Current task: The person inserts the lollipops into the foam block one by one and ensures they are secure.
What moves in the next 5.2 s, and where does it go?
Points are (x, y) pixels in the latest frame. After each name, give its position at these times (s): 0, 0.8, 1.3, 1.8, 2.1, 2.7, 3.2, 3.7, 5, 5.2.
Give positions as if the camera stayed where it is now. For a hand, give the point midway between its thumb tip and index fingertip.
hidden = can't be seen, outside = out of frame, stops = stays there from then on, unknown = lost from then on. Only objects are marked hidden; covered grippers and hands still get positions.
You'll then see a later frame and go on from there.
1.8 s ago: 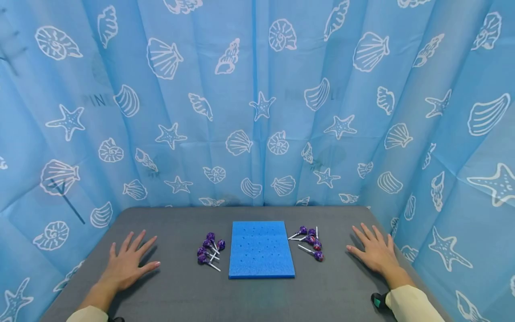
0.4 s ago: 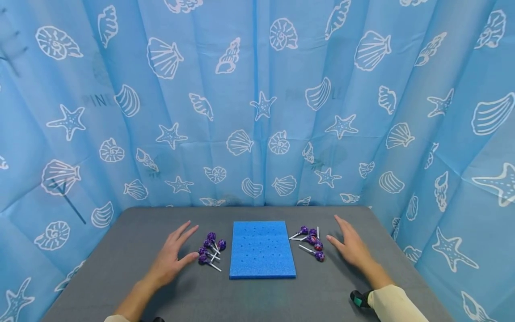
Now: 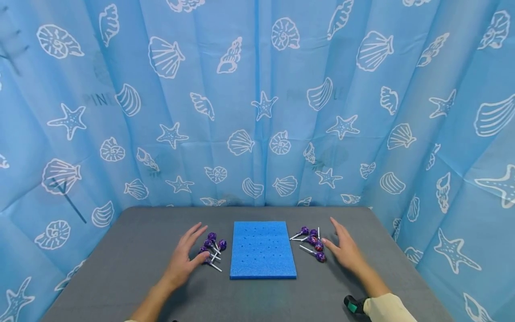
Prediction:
purple lollipop: (319, 256) (319, 256) (319, 256) (318, 255) (318, 255) (317, 249) (311, 236) (303, 230) (283, 223) (282, 222)
left hand: (213, 239) (225, 244) (240, 249) (246, 254) (246, 257) (245, 262) (245, 263) stops
right hand: (332, 228) (331, 239) (327, 246) (326, 249) (326, 251) (325, 250) (319, 237) (309, 229) (288, 220) (286, 218)

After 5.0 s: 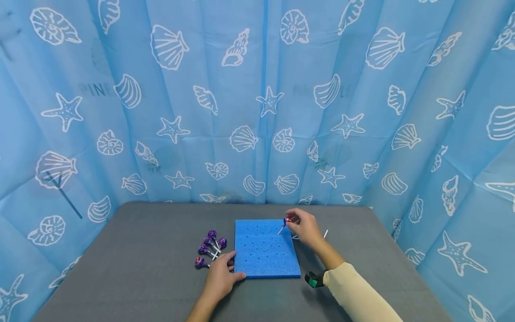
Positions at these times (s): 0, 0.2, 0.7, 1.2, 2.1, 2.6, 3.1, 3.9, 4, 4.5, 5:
right hand: (291, 219) (288, 218) (284, 218) (286, 218) (308, 228) (320, 237) (323, 241) (325, 247) (326, 248) (324, 248) (318, 242)

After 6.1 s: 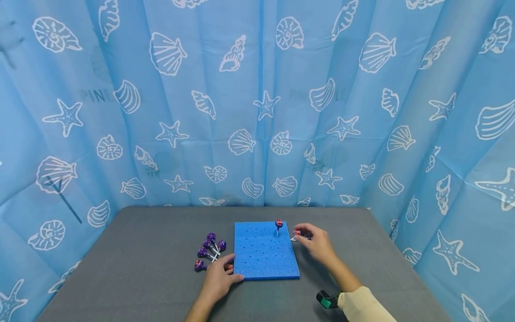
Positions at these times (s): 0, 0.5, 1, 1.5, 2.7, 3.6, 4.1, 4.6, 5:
purple lollipop: (298, 233) (290, 232) (286, 231) (284, 230) stops
right hand: (300, 233) (293, 231) (289, 228) (288, 227) (287, 229) (293, 233) (302, 234) (310, 228) (315, 227)

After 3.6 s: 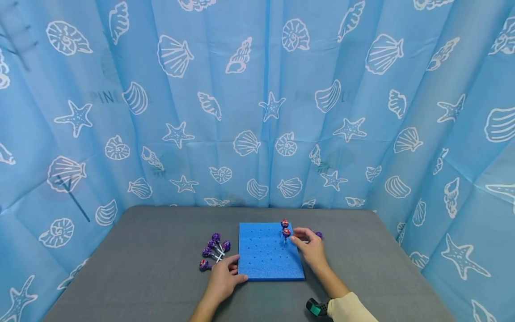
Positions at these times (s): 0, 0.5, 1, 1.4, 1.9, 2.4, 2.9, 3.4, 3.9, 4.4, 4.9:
purple lollipop: (319, 235) (319, 235) (319, 235) (319, 235) (319, 235) (319, 235) (320, 234) (321, 234) (323, 234) (323, 231) (319, 222)
right hand: (298, 234) (307, 236) (315, 230) (320, 229) (322, 231) (324, 231) (325, 231) (324, 232) (327, 230) (329, 227) (325, 217)

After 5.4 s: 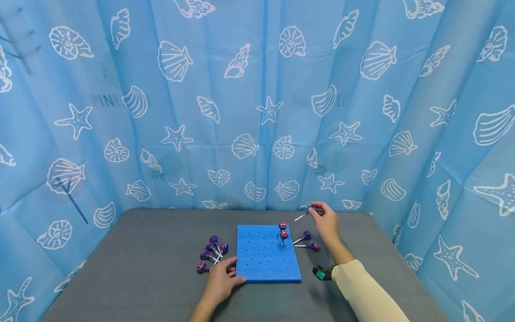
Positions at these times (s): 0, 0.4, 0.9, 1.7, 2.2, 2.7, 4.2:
purple lollipop: (308, 211) (297, 203) (286, 203) (275, 212) (272, 217) (269, 219) (270, 221)
right hand: (315, 206) (304, 198) (291, 199) (279, 211) (275, 216) (272, 218) (288, 208)

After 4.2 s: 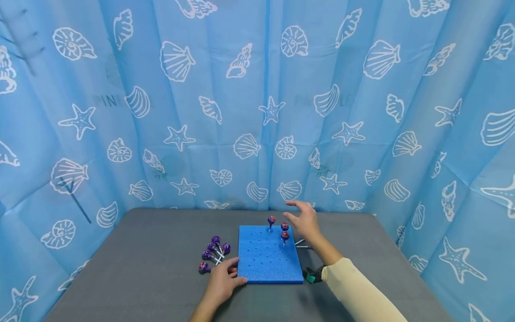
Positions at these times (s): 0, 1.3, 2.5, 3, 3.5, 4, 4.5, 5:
purple lollipop: (308, 237) (308, 237) (309, 236) (310, 235) (309, 232) (307, 226) (304, 223) (303, 231)
right hand: (290, 208) (311, 223) (314, 231) (314, 231) (315, 228) (313, 221) (309, 219) (308, 229)

